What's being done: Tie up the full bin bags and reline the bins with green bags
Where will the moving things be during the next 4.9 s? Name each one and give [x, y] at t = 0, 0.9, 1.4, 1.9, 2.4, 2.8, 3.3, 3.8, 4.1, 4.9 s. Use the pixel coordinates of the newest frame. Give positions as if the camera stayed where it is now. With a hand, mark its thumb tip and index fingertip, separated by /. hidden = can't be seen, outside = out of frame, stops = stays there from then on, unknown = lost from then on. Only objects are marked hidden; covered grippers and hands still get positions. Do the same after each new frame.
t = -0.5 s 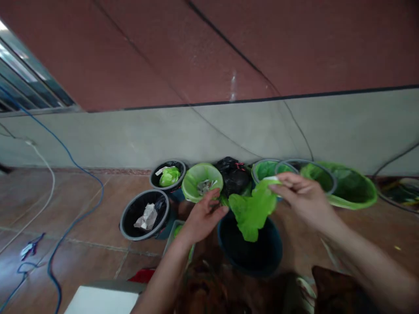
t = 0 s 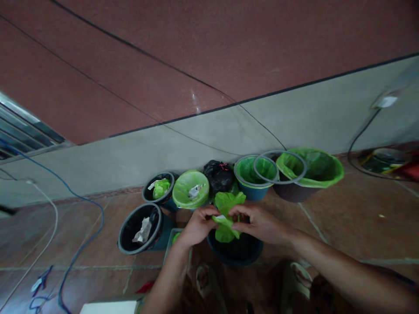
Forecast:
green plastic bin bag: [226, 216] [218, 222] [228, 207] [252, 226] [254, 213] [259, 226] [245, 261] [251, 244] [247, 237] [226, 215]
left hand: [222, 222]/[225, 224] [173, 213]/[167, 221] [240, 226]/[234, 204] [231, 204]/[233, 211] [196, 201]/[197, 209] [206, 213]/[204, 201] [229, 217]/[223, 223] [231, 223]/[229, 235] [226, 219]/[225, 221] [169, 198]/[171, 200]
right hand: [231, 227]/[230, 222] [260, 209]/[259, 208] [251, 201]/[243, 198] [248, 211]/[241, 190] unknown

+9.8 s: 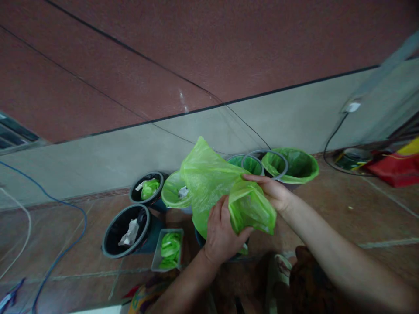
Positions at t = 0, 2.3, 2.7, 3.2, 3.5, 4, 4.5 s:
green plastic bin bag: [223, 190] [209, 228] [218, 229] [219, 228] [219, 224] [222, 225] [218, 226]
left hand: [252, 229]/[230, 196] [197, 219]/[199, 221] [191, 220]/[195, 219] [208, 209]/[208, 211] [196, 207]/[198, 210] [205, 213]/[206, 212] [207, 212]/[209, 218]
right hand: [241, 177]/[235, 181] [212, 216]/[214, 219] [225, 206]/[226, 207] [218, 207]/[221, 207] [235, 211]/[233, 210] [229, 212]/[226, 203] [215, 215]/[212, 204]

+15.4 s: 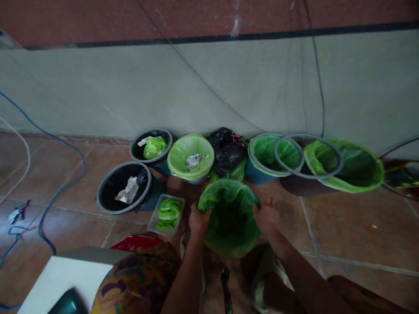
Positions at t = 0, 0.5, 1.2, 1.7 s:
left hand: [209, 210]/[197, 204] [207, 208]/[198, 201] [210, 194]/[204, 184] [204, 187]/[206, 190]
right hand: [253, 204]/[258, 196] [211, 203]/[210, 200] [223, 188]/[219, 186] [226, 176]/[224, 179]

